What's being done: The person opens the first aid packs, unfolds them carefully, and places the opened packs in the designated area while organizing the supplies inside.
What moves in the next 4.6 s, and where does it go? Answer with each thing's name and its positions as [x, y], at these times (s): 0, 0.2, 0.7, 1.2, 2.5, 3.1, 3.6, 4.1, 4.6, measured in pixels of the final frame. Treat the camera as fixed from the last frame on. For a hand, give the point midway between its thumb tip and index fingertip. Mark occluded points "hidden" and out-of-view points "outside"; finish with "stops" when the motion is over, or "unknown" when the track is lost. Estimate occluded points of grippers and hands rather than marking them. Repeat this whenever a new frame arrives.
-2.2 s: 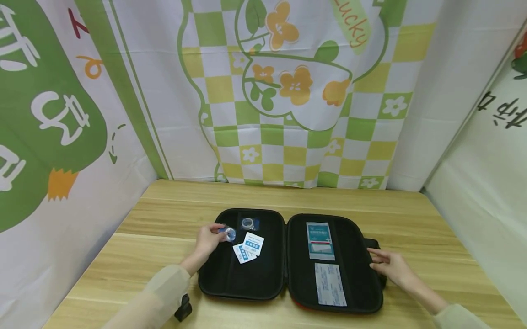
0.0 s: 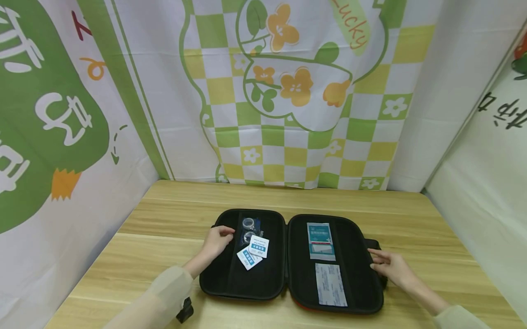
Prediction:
white and blue wipe packet: [249, 258] [249, 258] [249, 258] [249, 258] [247, 254] [231, 247] [220, 250] [221, 253] [227, 254]
left hand: [238, 233] [239, 235] [245, 249] [250, 256] [244, 250] [229, 239] [222, 239] [222, 242] [227, 244]

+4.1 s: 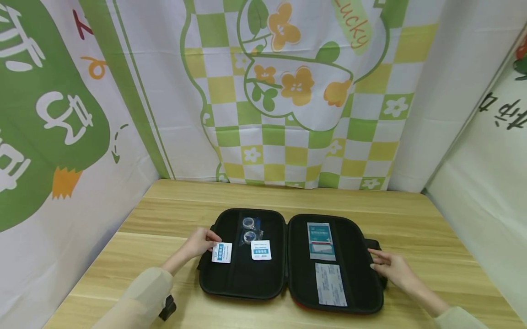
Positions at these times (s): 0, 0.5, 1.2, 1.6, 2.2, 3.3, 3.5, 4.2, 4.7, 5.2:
white and blue wipe packet: [221, 252] [228, 254] [233, 254] [234, 253] [244, 256] stops
left hand: [222, 242] [228, 244] [233, 244] [234, 243] [242, 246] [236, 237] [238, 236] [254, 242] [258, 248] [260, 249]

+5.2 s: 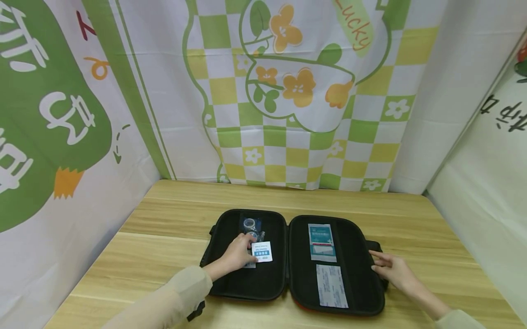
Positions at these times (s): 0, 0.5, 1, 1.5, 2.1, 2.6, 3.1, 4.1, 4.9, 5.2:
white and blue wipe packet: [262, 252] [262, 254] [262, 255] [257, 255] [241, 252] [222, 253] [219, 261] [225, 274] [230, 275] [237, 276]
left hand: [261, 250] [261, 254] [259, 252] [256, 245] [245, 239] [232, 242] [228, 249] [233, 263] [232, 266] [236, 265]

